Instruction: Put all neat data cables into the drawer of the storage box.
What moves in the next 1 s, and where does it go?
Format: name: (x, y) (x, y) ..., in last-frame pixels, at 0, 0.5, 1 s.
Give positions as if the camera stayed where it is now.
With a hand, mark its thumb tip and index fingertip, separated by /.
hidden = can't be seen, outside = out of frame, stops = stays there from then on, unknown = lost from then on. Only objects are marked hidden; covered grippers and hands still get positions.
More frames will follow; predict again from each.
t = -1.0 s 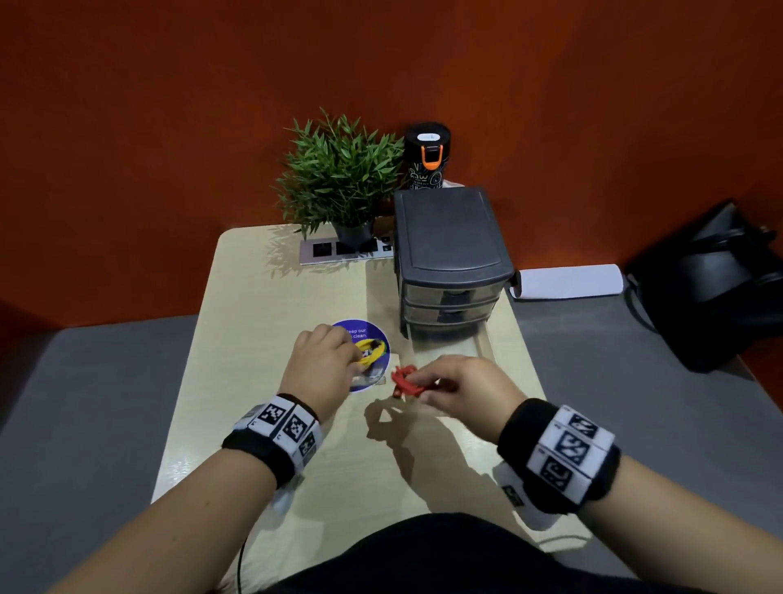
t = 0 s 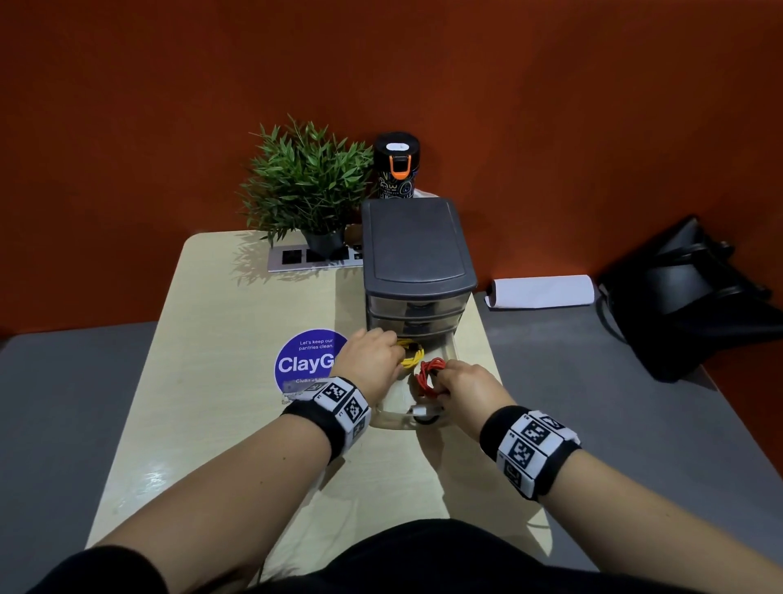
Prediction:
left hand: (407, 359)/(405, 349) (396, 376)/(401, 359) (373, 314)/(399, 293)
right hand: (446, 389)/(439, 390) (430, 399)/(428, 401) (445, 420)/(438, 411)

